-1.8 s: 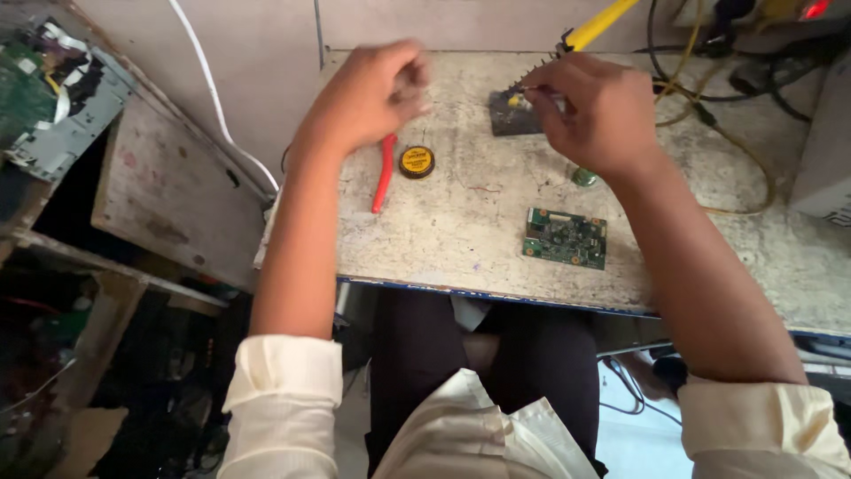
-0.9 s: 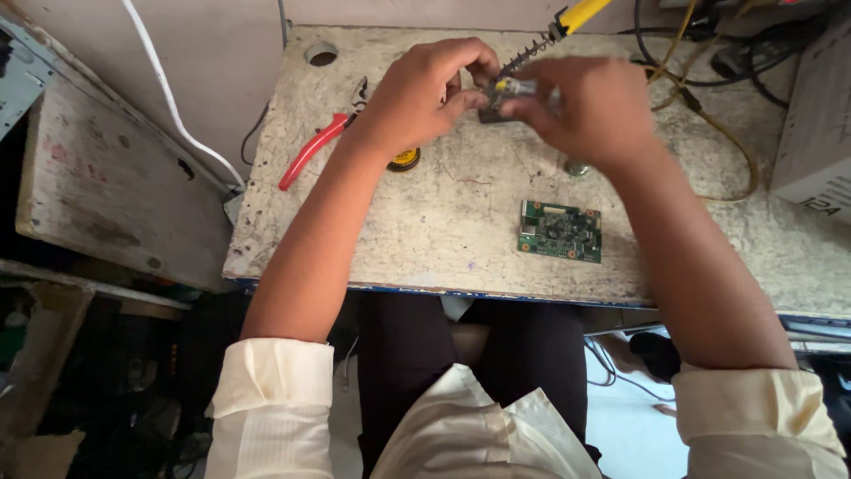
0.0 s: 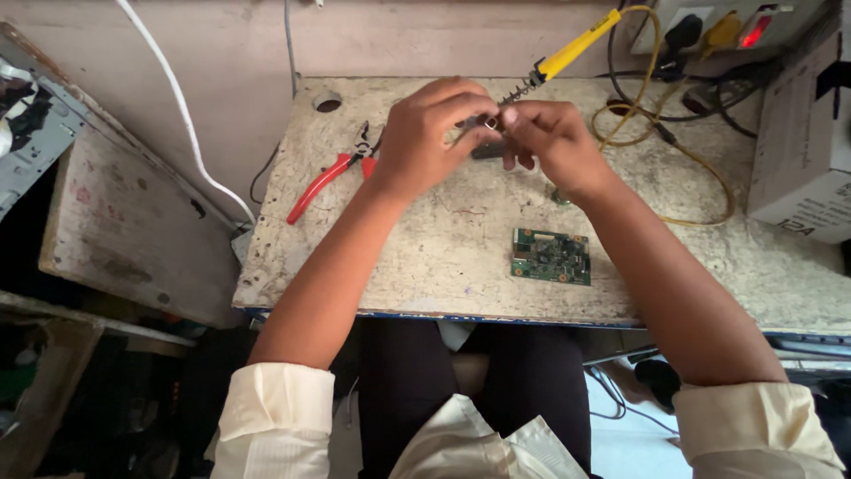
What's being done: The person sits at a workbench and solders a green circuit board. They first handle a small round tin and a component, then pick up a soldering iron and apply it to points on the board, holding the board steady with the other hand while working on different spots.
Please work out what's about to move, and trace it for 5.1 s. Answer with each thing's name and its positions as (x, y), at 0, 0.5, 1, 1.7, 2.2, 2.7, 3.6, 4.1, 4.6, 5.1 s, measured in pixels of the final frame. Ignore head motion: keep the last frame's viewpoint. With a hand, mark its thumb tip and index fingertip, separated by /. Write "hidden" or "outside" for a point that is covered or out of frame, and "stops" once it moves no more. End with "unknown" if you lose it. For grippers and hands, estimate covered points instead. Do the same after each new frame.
small metal connector: (492, 122) (493, 117) (499, 121) (505, 122) (514, 119) (517, 112) (513, 112) (515, 111) stops
left hand: (494, 131)/(493, 108) (482, 120)/(499, 106) (494, 131)/(504, 108) (509, 134)/(502, 114) (501, 126)/(510, 113) (510, 125)/(509, 105) (506, 116)/(507, 102) (506, 117)/(506, 100) (487, 109)/(510, 97) (505, 115)/(513, 97)
right hand: (505, 119)/(494, 134) (505, 122)/(500, 109) (513, 124)/(513, 92) (515, 125)/(509, 95) (523, 121)/(516, 91) (524, 118)/(524, 101) (519, 120)/(524, 109) (517, 123)/(528, 107) (520, 119)/(532, 112) (523, 119)/(532, 108)

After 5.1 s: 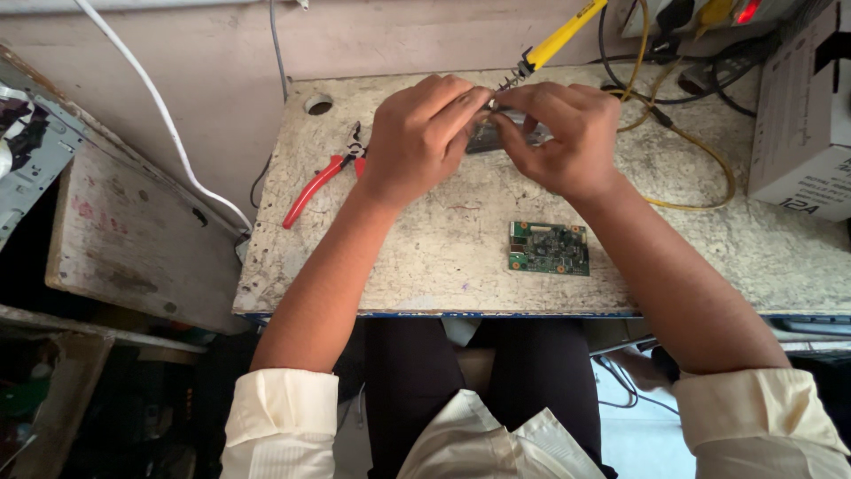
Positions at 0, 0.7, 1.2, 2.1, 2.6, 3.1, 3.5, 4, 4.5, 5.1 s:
right hand: (496, 113)/(503, 102) (497, 115)/(504, 99) (495, 117)/(504, 99) (497, 113)/(501, 96) (506, 116)/(501, 95) (502, 117)/(507, 98) (504, 114)/(507, 100) (498, 115)/(510, 104) (493, 116)/(493, 106) (492, 124)/(480, 123)

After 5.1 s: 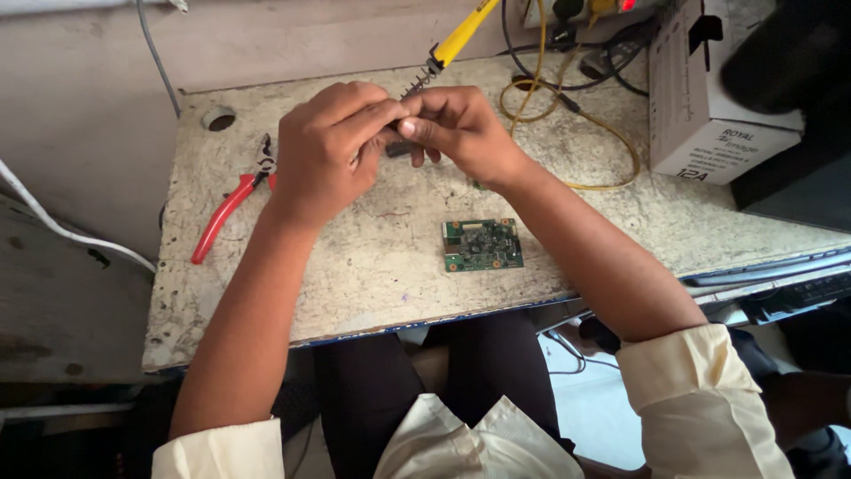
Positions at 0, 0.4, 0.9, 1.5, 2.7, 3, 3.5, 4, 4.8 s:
small metal connector: (398, 124) (393, 123) (393, 109) (400, 182) stops
yellow soldering iron: (445, 53) (445, 53) (445, 53) (445, 53) (440, 47) (455, 40) (573, 3) (488, 77) (463, 92)
left hand: (387, 123)/(402, 106) (384, 118)/(392, 108) (378, 107)/(371, 82) (339, 107)/(351, 96) (299, 94)/(311, 75) (312, 92)/(322, 86) (377, 157)/(361, 144) (399, 206)/(388, 181) (397, 196)/(391, 185)
right hand: (404, 127)/(393, 126) (401, 128)/(392, 123) (400, 117)/(399, 97) (410, 179)/(412, 161) (461, 32)/(455, 13) (490, 18)/(480, 15) outside (505, 29)/(509, 41) (475, 50)/(479, 58)

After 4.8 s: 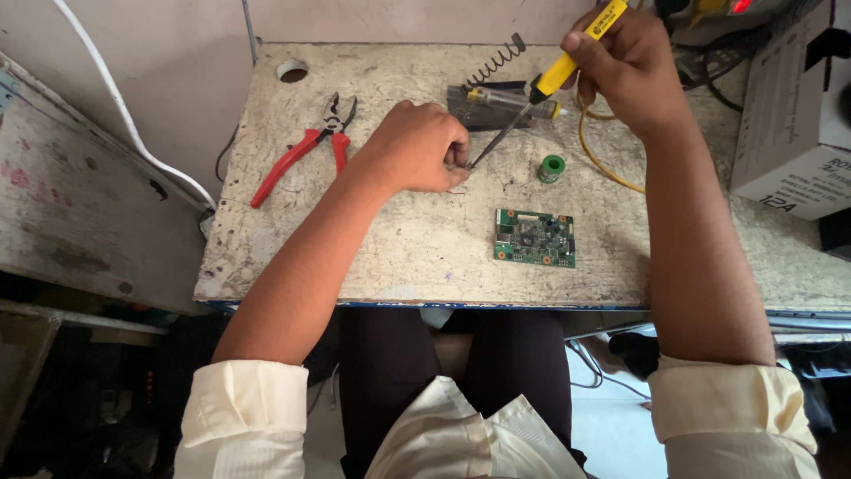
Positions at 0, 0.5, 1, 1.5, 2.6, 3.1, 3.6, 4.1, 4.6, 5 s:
small metal connector: (465, 168) (465, 167) (456, 170) (447, 171) (448, 164) stops
yellow soldering iron: (548, 82) (566, 77) (570, 82) (569, 84) (555, 86) (548, 75) (534, 78) (524, 88) (541, 82) (522, 90)
left hand: (456, 179)/(452, 167) (460, 184)/(464, 158) (453, 160)/(451, 162) (442, 185)/(437, 167) (439, 164)/(445, 159) (429, 171)/(429, 150) (430, 167)/(435, 154) stops
right hand: (571, 40)/(573, 49) (596, 28)/(597, 40) (594, 30)/(597, 44) (594, 33)/(592, 51) (578, 36)/(578, 53) (579, 29)/(576, 36) (560, 34)/(559, 42) (551, 43)/(549, 49) (571, 37)/(567, 44) (545, 41)/(548, 49)

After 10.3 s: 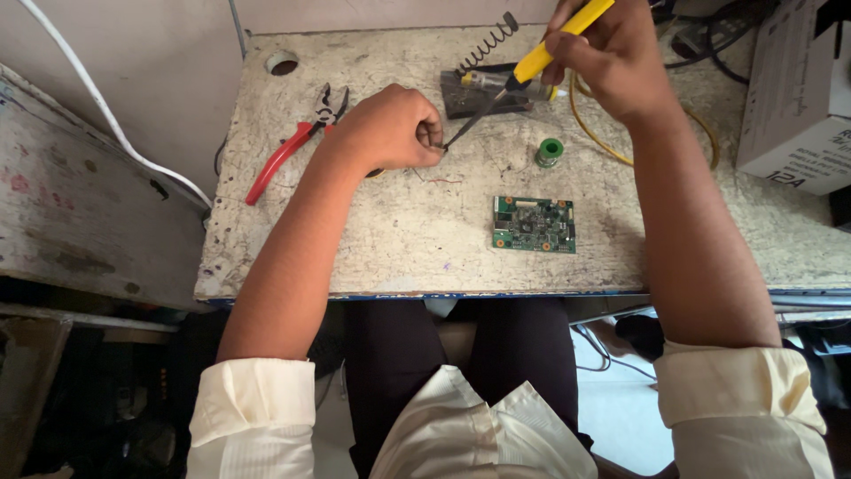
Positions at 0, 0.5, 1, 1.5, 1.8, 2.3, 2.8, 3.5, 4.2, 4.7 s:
yellow soldering iron: (527, 69) (630, 25) (587, 48) (563, 69) (564, 70) (573, 65) (574, 66) (582, 66) (586, 76) (574, 91)
left hand: (432, 162)/(430, 150) (439, 163)/(438, 147) (470, 120)/(510, 61) (447, 49)/(413, 109) (447, 43)/(407, 107) (462, 58)/(416, 115) (453, 136)/outside (449, 78)/(437, 30) (423, 113)/(413, 95) (442, 111)/(442, 49)
right hand: (549, 39)/(552, 42) outside/(674, 6) outside outside/(591, 11) outside/(588, 18) outside/(597, 12) outside/(601, 8) outside/(608, 9) outside/(594, 18) (597, 1)/(581, 33)

